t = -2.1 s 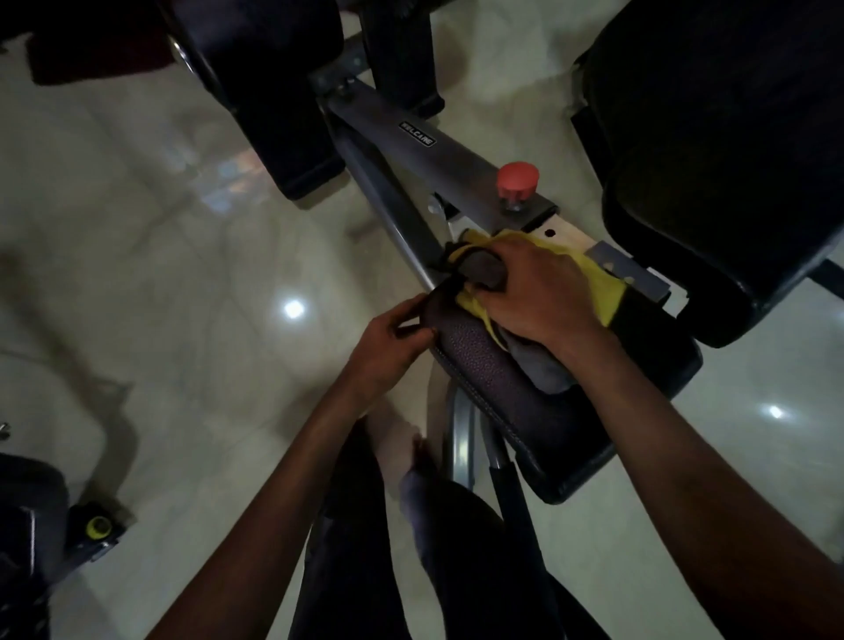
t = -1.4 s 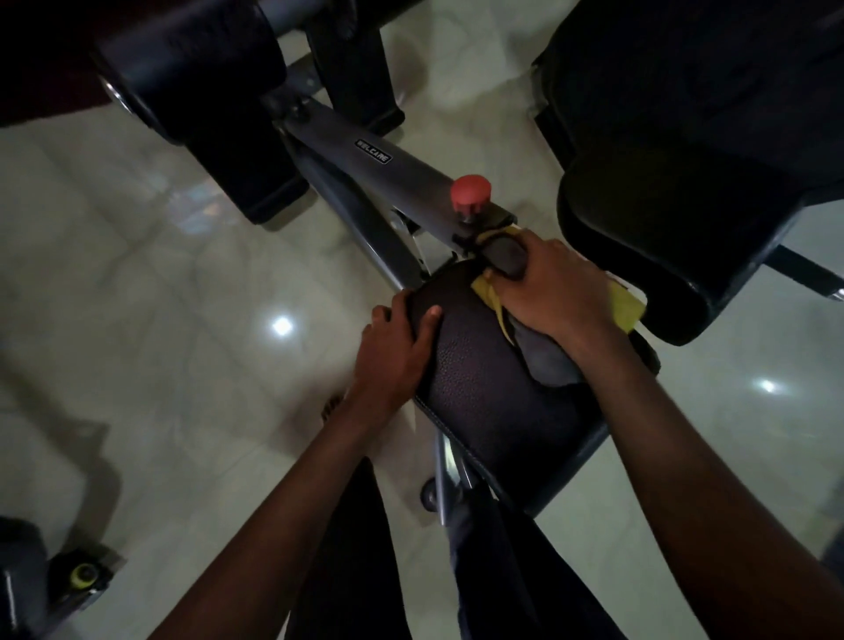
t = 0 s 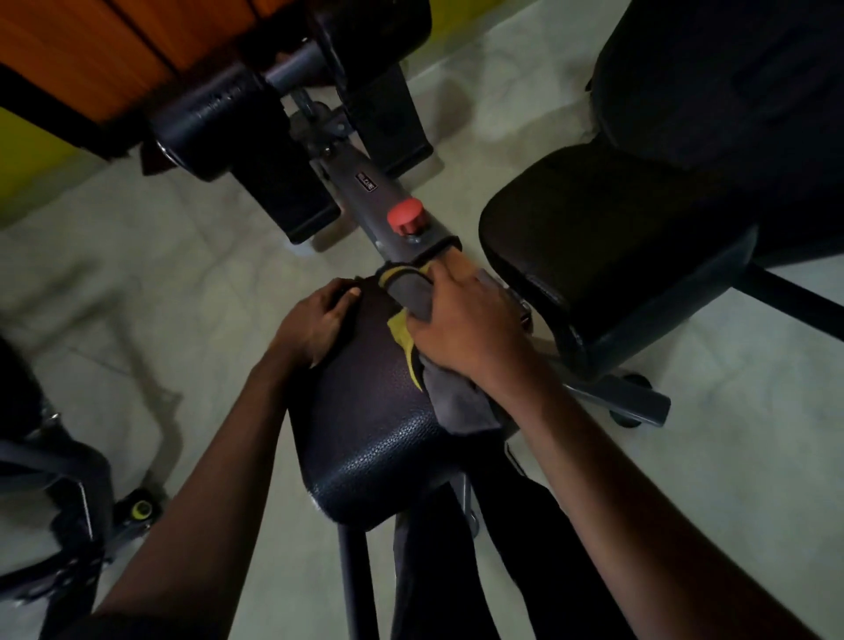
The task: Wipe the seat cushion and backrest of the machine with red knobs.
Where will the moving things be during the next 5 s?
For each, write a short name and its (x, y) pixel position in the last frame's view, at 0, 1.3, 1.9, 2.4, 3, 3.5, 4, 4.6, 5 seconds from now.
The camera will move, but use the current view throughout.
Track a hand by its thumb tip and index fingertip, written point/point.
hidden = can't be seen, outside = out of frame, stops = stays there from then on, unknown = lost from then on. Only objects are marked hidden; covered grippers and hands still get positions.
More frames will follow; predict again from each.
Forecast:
yellow and grey cleaning cloth: (438, 346) (635, 294) (618, 319) (641, 333) (679, 340) (672, 342) (626, 369) (734, 240) (718, 218)
left hand: (355, 292)/(361, 289) (516, 253)/(507, 256) (510, 253)/(502, 251) (534, 247)/(514, 221) (659, 294)/(662, 250) (660, 289)/(672, 240) (661, 287)/(666, 239) (609, 251)/(608, 224) (570, 286)/(533, 253)
right hand: (406, 314)/(432, 270) (586, 346)/(615, 269) (562, 367)/(589, 302) (597, 364)/(651, 306) (674, 331)/(695, 310) (686, 321)/(688, 308) (670, 338)/(652, 333) (676, 267)/(723, 221) (629, 223)/(652, 169)

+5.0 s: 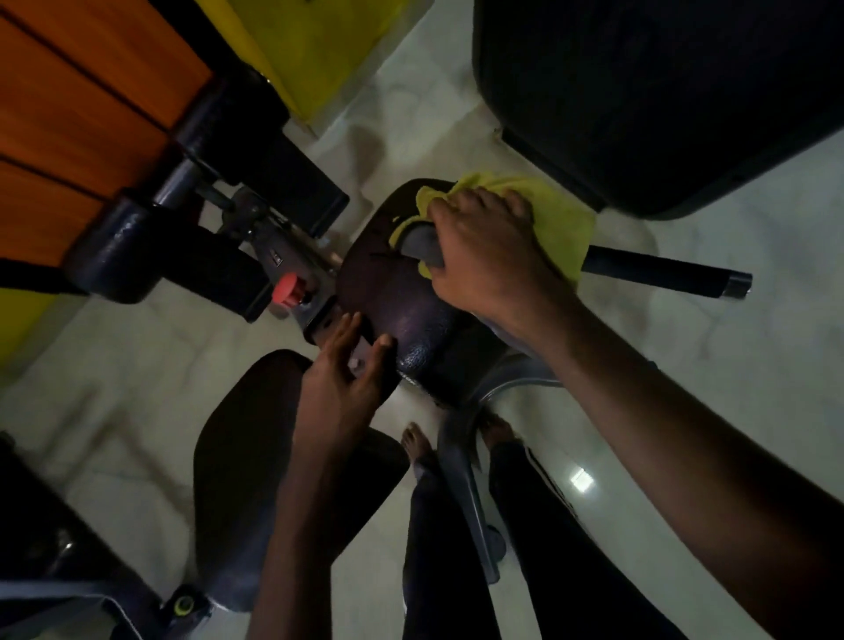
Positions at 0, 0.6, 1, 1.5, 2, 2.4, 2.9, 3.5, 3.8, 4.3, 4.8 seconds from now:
yellow and grey cleaning cloth: (508, 231) (428, 256) (398, 265) (381, 279) (373, 281) (355, 264) (394, 241) (416, 218) (436, 214) (509, 187) (509, 187)
left hand: (387, 336)/(363, 308) (328, 343)/(334, 314) (317, 332)/(319, 328) (299, 341)/(304, 323) (279, 344)/(289, 352) (281, 344)/(288, 352) (334, 298)/(342, 307) (346, 268)/(346, 266) (359, 270)/(365, 233) (397, 208)/(381, 203) (393, 199)/(391, 198)
right hand: (428, 260)/(437, 204) (362, 286)/(364, 260) (349, 300)/(344, 280) (333, 323)/(323, 298) (359, 332)/(325, 293) (327, 300)/(321, 275) (348, 261)/(345, 242) (362, 231)/(363, 212) (386, 203)/(391, 182) (464, 180)/(465, 182) (466, 173)/(468, 188)

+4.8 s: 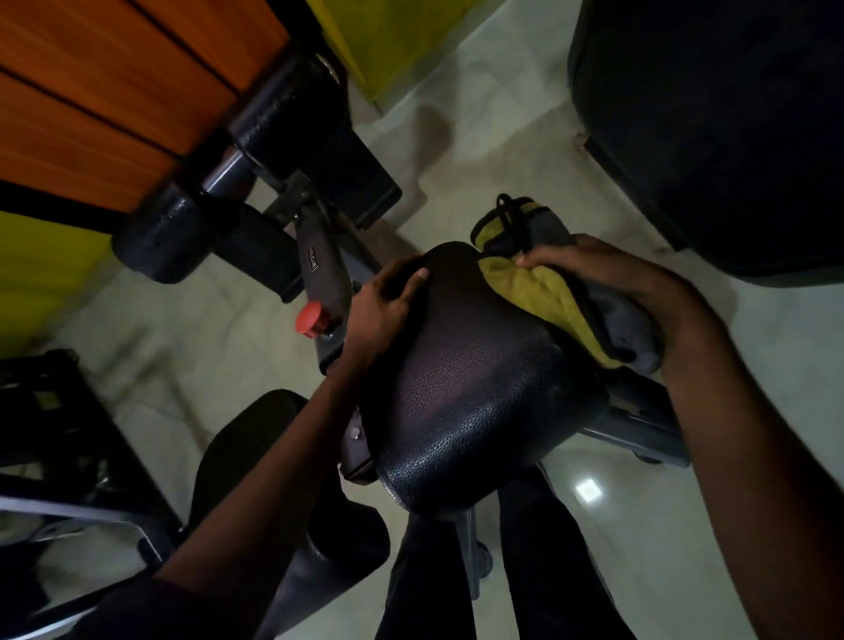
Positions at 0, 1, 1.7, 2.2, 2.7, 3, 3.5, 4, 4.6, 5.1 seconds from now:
yellow and grey cleaning cloth: (561, 284) (449, 265) (430, 296) (420, 302) (397, 320) (395, 291) (391, 293) (384, 288) (265, 278) (164, 203)
left hand: (426, 268)/(427, 258) (388, 291)/(397, 282) (310, 379)/(326, 373) (304, 385)/(327, 382) (331, 391)/(351, 348) (332, 391)/(347, 349) (325, 390)/(344, 350) (331, 384)/(347, 349) (164, 297)/(174, 280) (139, 267)/(112, 242)
right hand: (513, 258)/(513, 271) (425, 261)/(415, 241) (382, 321)/(376, 284) (381, 324)/(371, 275) (354, 330)/(350, 294) (351, 319)/(368, 296) (352, 319)/(372, 282) (353, 321)/(372, 287) (236, 268)/(249, 247) (149, 209)/(141, 176)

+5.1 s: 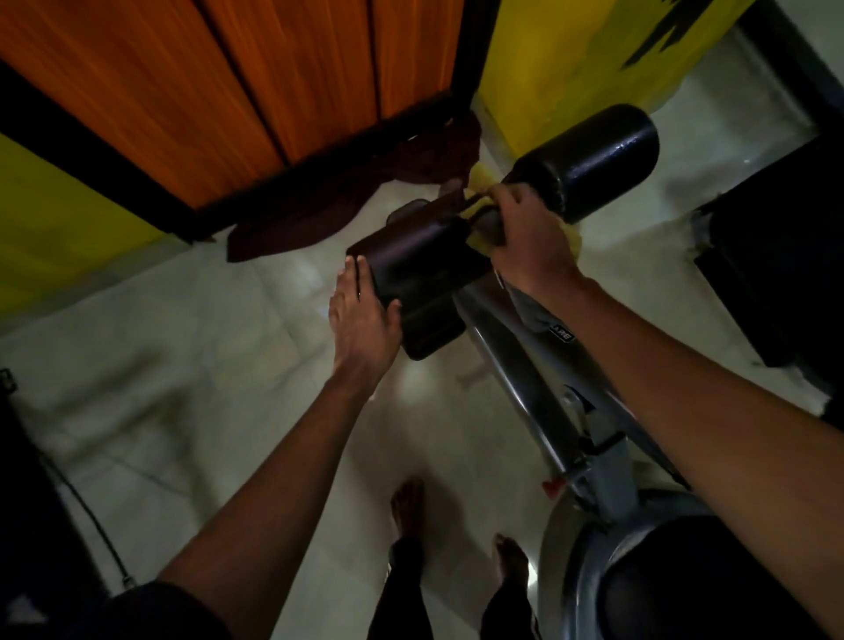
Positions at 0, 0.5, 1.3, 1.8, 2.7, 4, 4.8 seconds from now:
yellow and grey cleaning cloth: (514, 235) (468, 216) (448, 230) (421, 253) (440, 231) (440, 252) (453, 267)
left hand: (392, 301)/(359, 259) (385, 294)/(356, 255) (363, 288)/(353, 257) (352, 281)/(350, 249) (312, 229)/(349, 246) (356, 245)/(365, 237) (355, 239)/(368, 249)
right hand: (484, 237)/(488, 194) (423, 245)/(432, 208) (424, 276)/(432, 212) (399, 292)/(409, 235) (404, 255)/(446, 210) (408, 294)/(431, 243) (436, 306)/(443, 248)

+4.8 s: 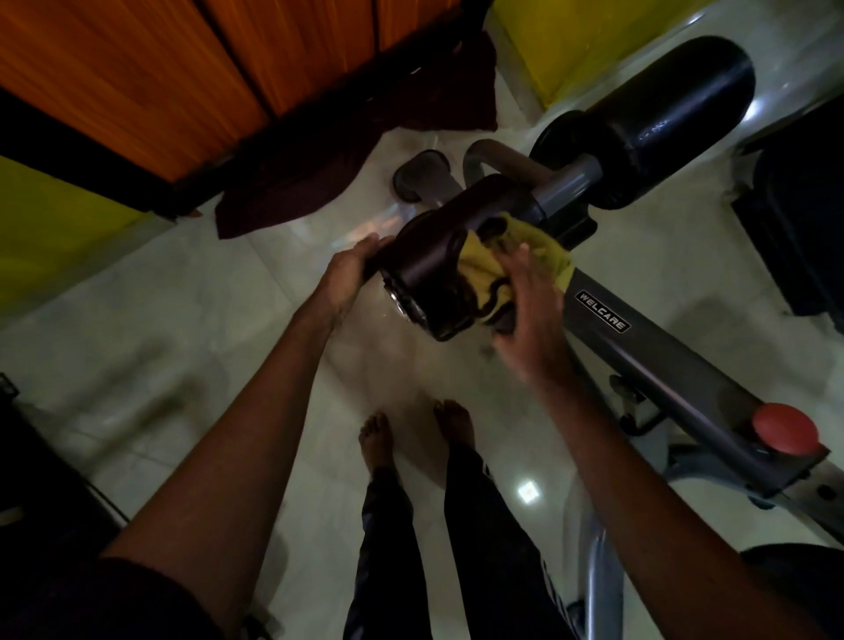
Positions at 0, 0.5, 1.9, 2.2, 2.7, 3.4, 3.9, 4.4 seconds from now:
yellow and grey cleaning cloth: (508, 271) (493, 272) (457, 279) (521, 243) (494, 283) (474, 281) (497, 244) (543, 246)
left hand: (386, 240)/(400, 246) (391, 235)/(390, 247) (407, 255)/(409, 232) (401, 252)/(404, 230) (405, 247)/(407, 227) (411, 237)/(410, 233) (412, 239)/(419, 224) (413, 229)/(415, 223)
right hand: (487, 315)/(496, 250) (458, 320)/(486, 257) (446, 328)/(477, 262) (503, 264)/(542, 219) (479, 324)/(512, 267) (475, 328)/(507, 264) (479, 269)/(506, 218) (526, 247)/(549, 220)

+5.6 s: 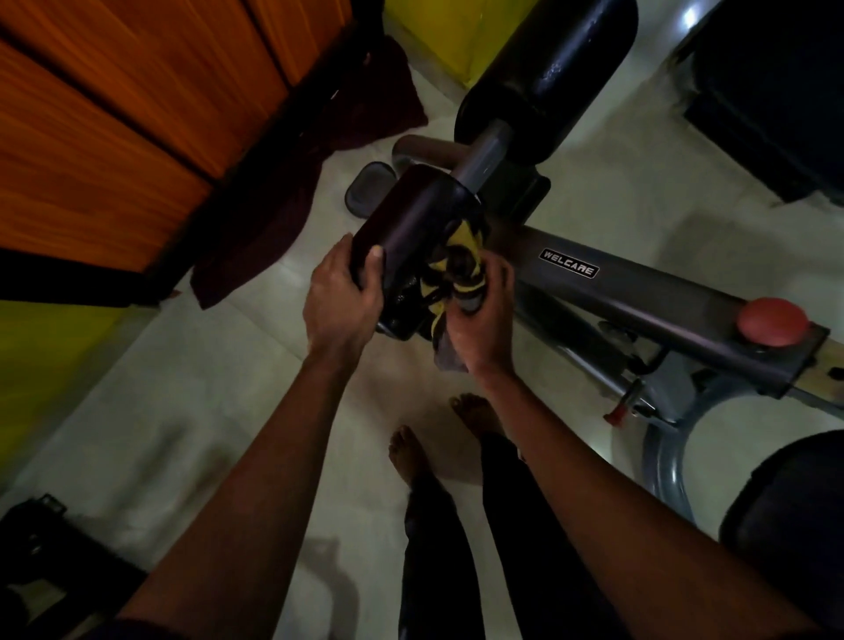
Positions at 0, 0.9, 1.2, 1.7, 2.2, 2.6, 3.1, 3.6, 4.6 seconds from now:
yellow and grey cleaning cloth: (452, 274) (549, 152) (610, 46) (566, 79) (586, 33) (610, 10) (593, 13) (550, 13) (596, 5)
left hand: (374, 251)/(353, 244) (411, 98)/(412, 134) (504, 80)/(487, 72) (521, 95)/(493, 60) (526, 82)/(491, 61) (516, 85)/(487, 67) (512, 75)/(487, 64) (473, 64)/(491, 78) (521, 61)/(497, 60)
right hand: (456, 295)/(481, 256) (546, 159)/(565, 147) (596, 49)/(629, 23) (552, 124)/(563, 61) (559, 78)/(586, 35) (588, 49)/(621, 12) (579, 46)/(606, 9) (531, 38)/outside (579, 47)/outside

